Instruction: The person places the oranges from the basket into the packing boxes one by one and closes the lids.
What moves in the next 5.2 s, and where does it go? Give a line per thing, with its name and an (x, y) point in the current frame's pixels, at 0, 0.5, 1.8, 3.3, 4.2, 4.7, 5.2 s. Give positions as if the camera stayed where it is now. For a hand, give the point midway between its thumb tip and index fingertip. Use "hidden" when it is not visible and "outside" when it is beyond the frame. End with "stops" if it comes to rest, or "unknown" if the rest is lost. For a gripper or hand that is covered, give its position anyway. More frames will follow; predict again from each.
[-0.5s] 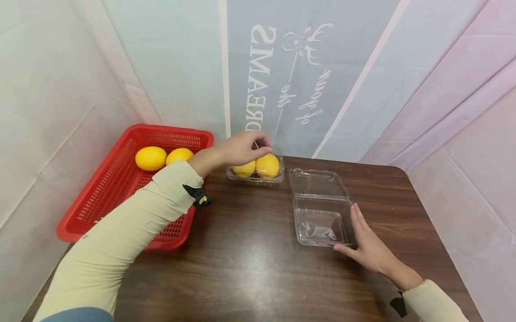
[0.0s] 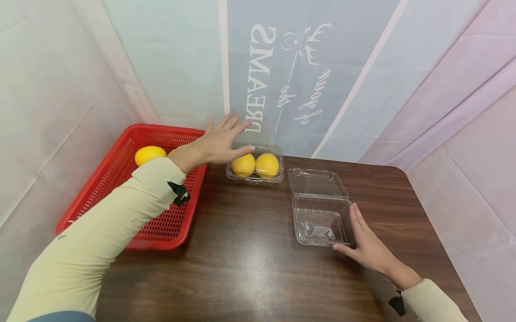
left hand: (256, 133) (223, 128) (196, 156) (187, 164) (187, 165) (185, 160) (186, 155)

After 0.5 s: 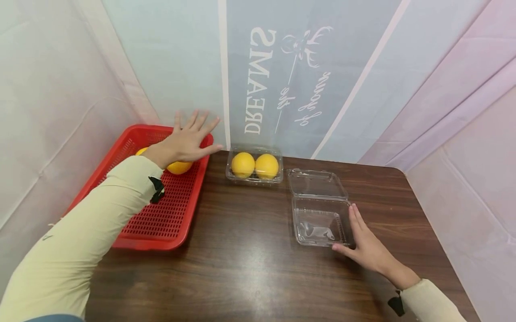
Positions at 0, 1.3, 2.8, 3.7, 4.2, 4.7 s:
yellow orange: (179, 165) (179, 165) (183, 164) (184, 165) (183, 160) (184, 155)
left hand: (223, 130) (196, 158) (186, 166) (186, 167) (185, 162) (186, 156)

